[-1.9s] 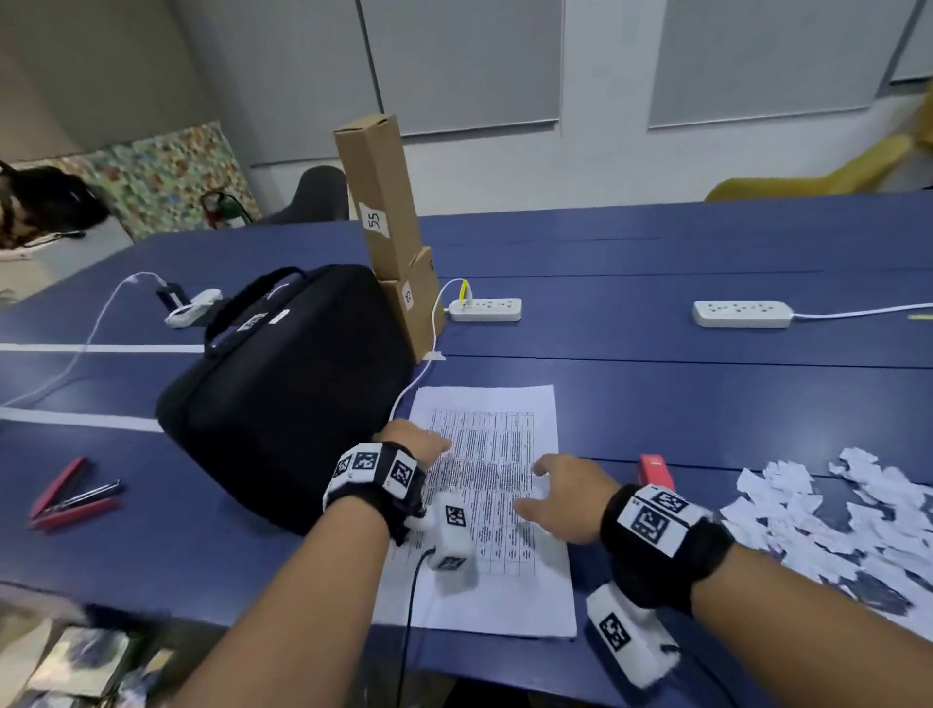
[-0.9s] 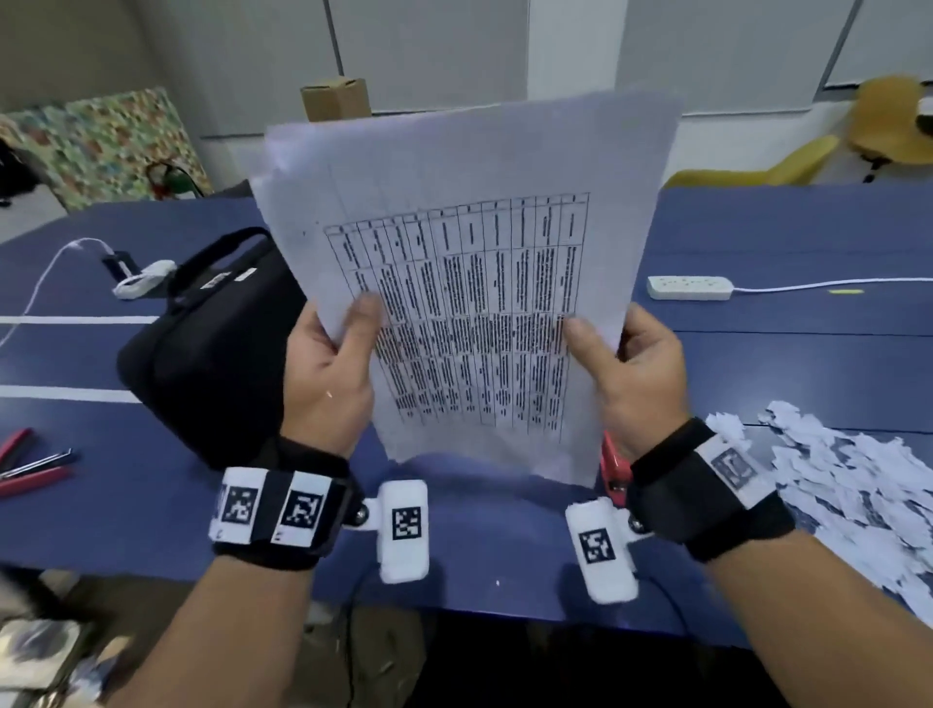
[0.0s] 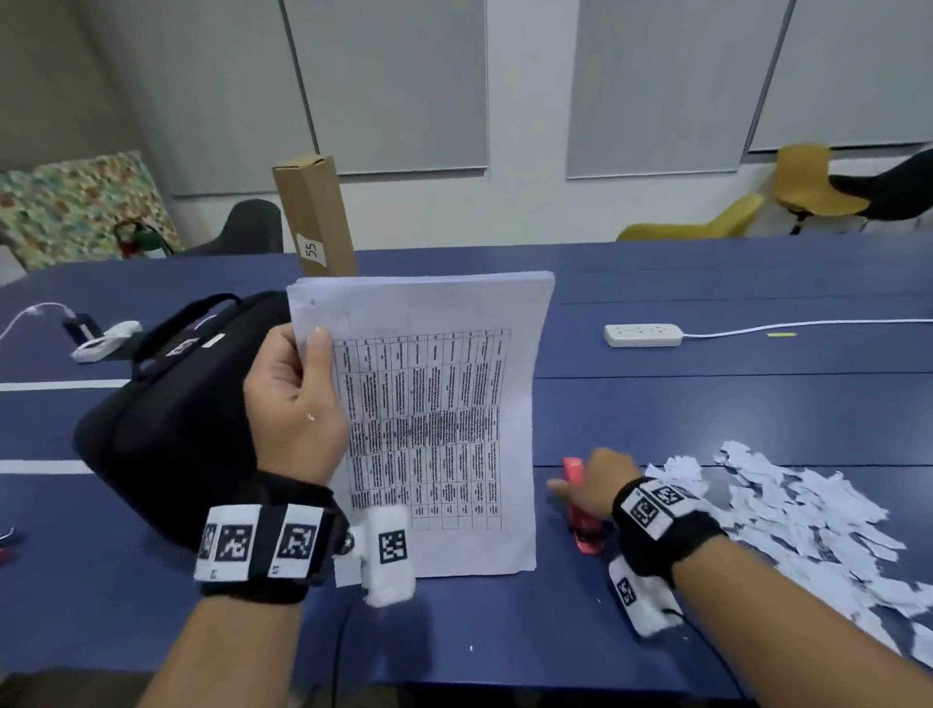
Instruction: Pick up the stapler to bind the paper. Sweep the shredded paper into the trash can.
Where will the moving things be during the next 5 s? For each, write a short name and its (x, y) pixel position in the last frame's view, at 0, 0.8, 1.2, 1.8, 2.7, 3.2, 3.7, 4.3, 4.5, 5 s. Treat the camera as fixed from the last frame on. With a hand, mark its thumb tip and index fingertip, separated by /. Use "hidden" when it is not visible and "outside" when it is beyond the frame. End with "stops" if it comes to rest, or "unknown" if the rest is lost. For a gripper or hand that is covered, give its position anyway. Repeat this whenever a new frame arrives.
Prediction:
red stapler: (582, 507) (681, 349) (643, 366) (620, 365) (603, 348) (561, 474) (554, 506) (561, 487) stops
stack of printed paper sheets: (430, 423) (533, 526) (540, 550) (545, 600) (565, 600) (446, 523) (430, 530) (424, 515) stops
left hand: (317, 327)/(333, 345) (502, 423)/(511, 430) (514, 420)/(525, 428) (531, 426)/(539, 437) (523, 420)/(532, 443) (373, 419)/(376, 441) (379, 430)/(373, 439) (571, 480)/(556, 450) (702, 564)/(676, 517) (755, 614)/(724, 560)
right hand: (555, 485)/(588, 483) (674, 294)/(731, 297) (650, 299)/(676, 304) (636, 291)/(652, 305) (643, 259)/(631, 279) (549, 425)/(569, 429) (544, 459)/(544, 480) outside outside unknown

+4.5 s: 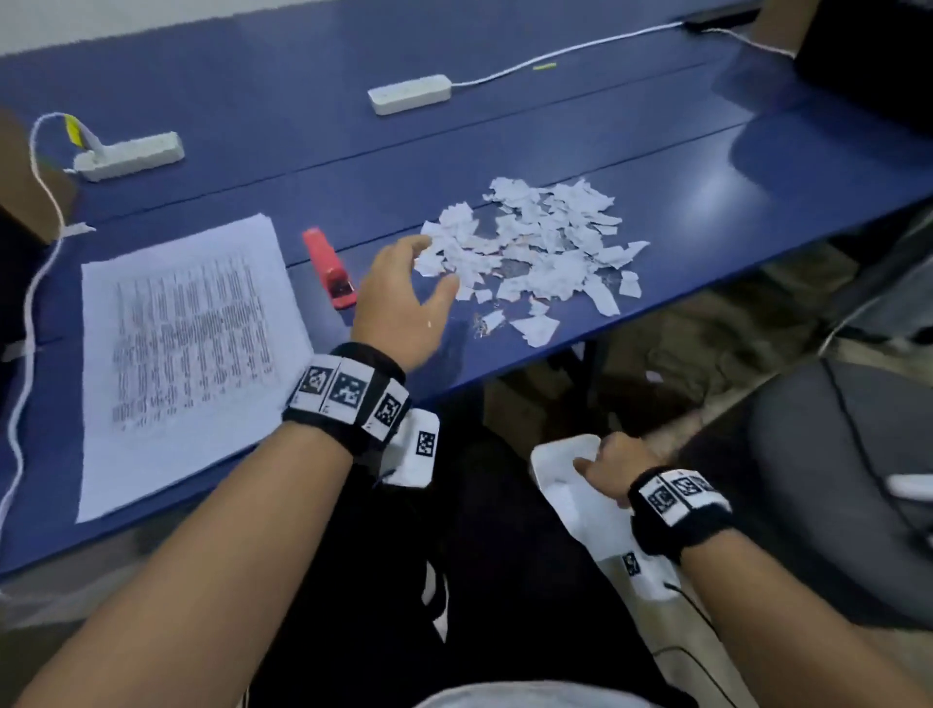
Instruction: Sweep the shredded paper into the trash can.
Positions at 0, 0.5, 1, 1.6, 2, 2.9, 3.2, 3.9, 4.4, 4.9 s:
pile of shredded paper: (536, 248) (536, 248) (536, 248) (536, 248) (536, 248) (545, 237) (549, 231) (537, 226) (534, 226) (560, 222)
white plastic trash can: (586, 504) (587, 477) (588, 458) (647, 419) (625, 411) (636, 406) (652, 403) (652, 406) (621, 400) (647, 399)
left hand: (452, 276)/(428, 247) (504, 304)/(480, 272) (518, 318)/(492, 275) (628, 376)/(624, 320) (576, 331)/(560, 274) (618, 381)/(620, 322) (636, 348)/(645, 311) (649, 381)/(662, 368) (506, 290)/(472, 259) (629, 394)/(637, 337)

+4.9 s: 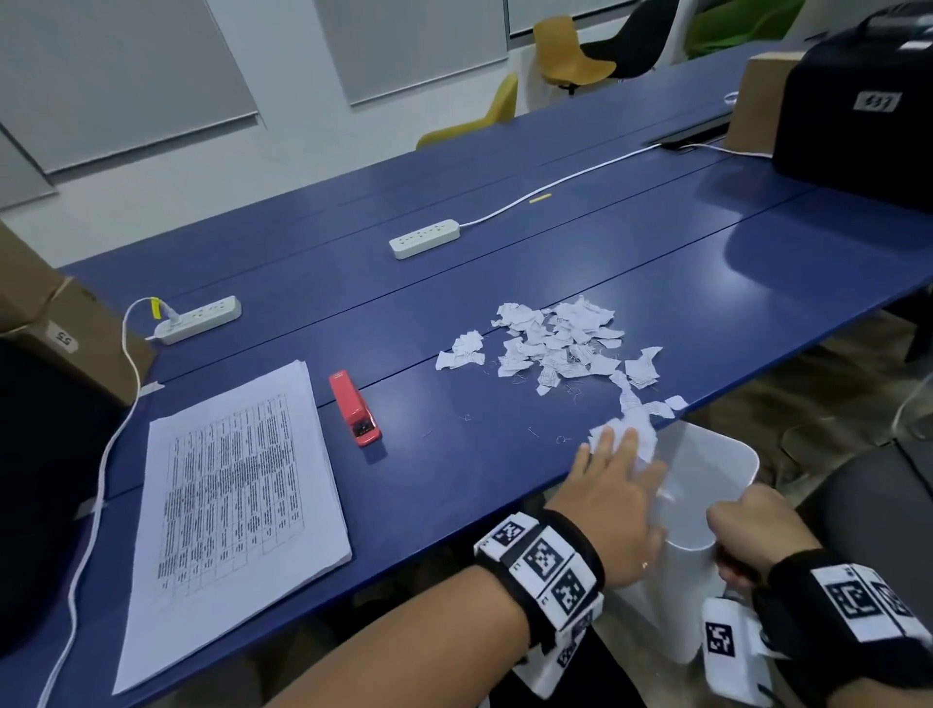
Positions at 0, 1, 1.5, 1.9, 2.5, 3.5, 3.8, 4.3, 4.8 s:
pile of shredded paper: (561, 350) (562, 348) (574, 346) (571, 343) (570, 337) (579, 336) (577, 329) stops
left hand: (656, 524)/(656, 458) (638, 523)/(620, 447) (600, 388)/(582, 340) (658, 467)/(667, 426) (545, 373)/(519, 329) (663, 464)/(687, 434) (589, 390)/(581, 350) (680, 490)/(693, 453) (505, 353)/(478, 327)
right hand: (728, 531)/(717, 535) (707, 533)/(707, 532) (733, 521)/(732, 516) (753, 520)/(749, 512) (746, 520)/(743, 510) (739, 519)/(736, 517) (747, 516)/(742, 514) (756, 515)/(753, 515) (762, 520)/(753, 513)

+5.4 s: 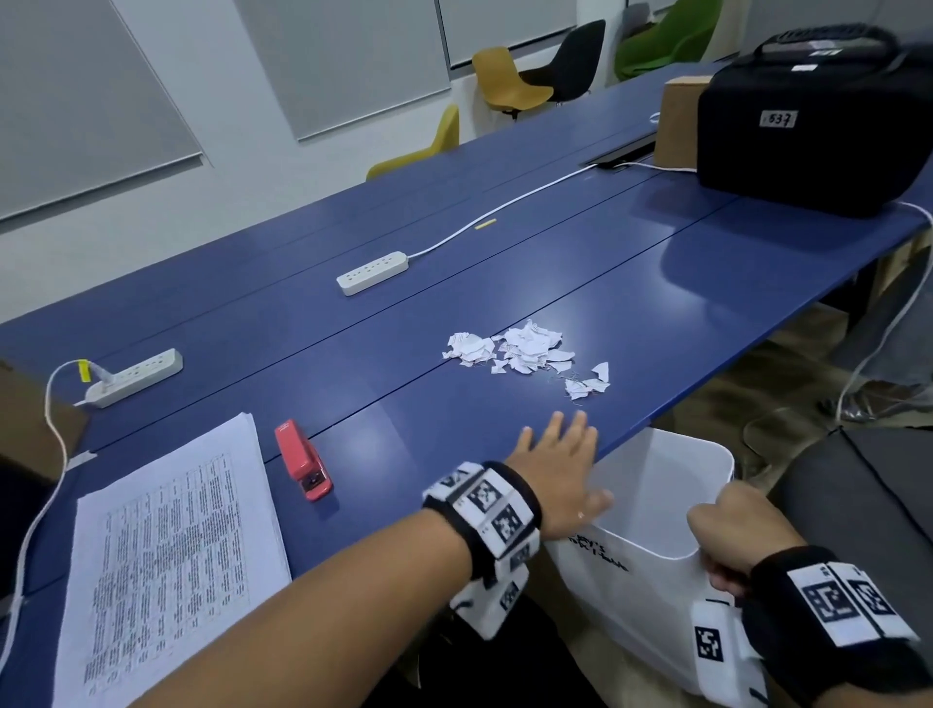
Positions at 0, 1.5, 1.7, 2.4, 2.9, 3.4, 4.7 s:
pile of shredded paper: (525, 353) (525, 353) (525, 353) (525, 353) (555, 346) (632, 397) (531, 344)
white plastic trash can: (644, 547) (646, 543) (646, 541) (679, 555) (660, 538) (682, 537) (665, 531)
left hand: (605, 489)/(590, 428) (568, 396)/(561, 351) (481, 371)/(442, 347) (671, 540)/(670, 471) (576, 393)/(583, 363) (631, 478)/(662, 456) (534, 368)/(527, 351)
right hand: (715, 532)/(707, 528) (729, 531)/(721, 530) (732, 529)/(721, 522) (734, 527)/(728, 528) (745, 522)/(736, 523) (750, 516)/(745, 519) (760, 520)/(752, 524)

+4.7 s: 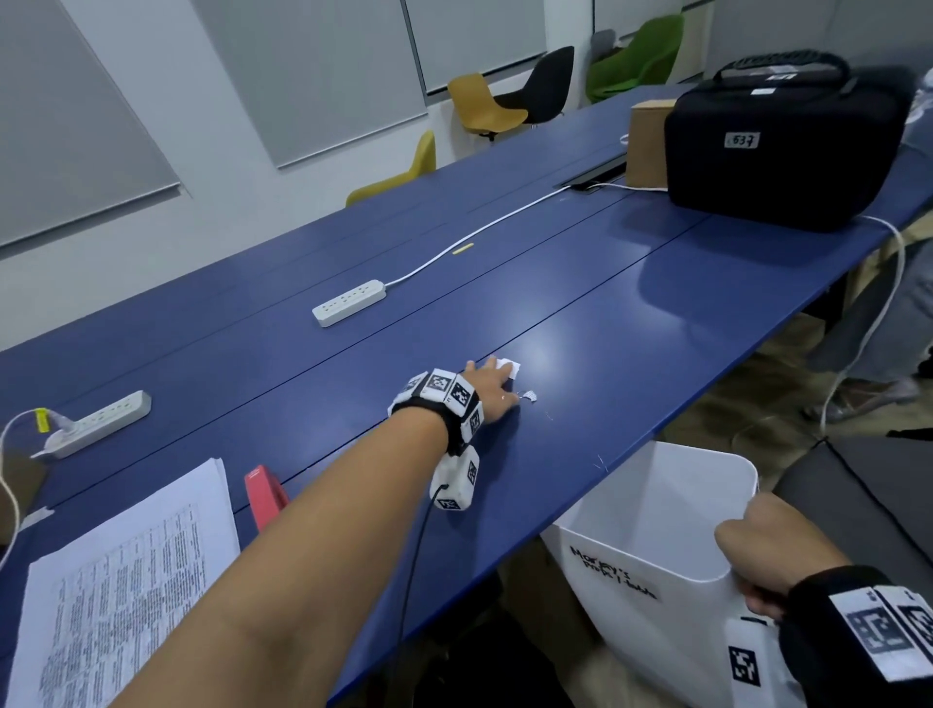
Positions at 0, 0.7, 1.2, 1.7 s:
white plastic trash can: (656, 569) (653, 572) (655, 565) (676, 583)
left hand: (515, 398)/(507, 379) (582, 438)/(582, 394) (502, 397)/(492, 366) (658, 570)/(653, 496)

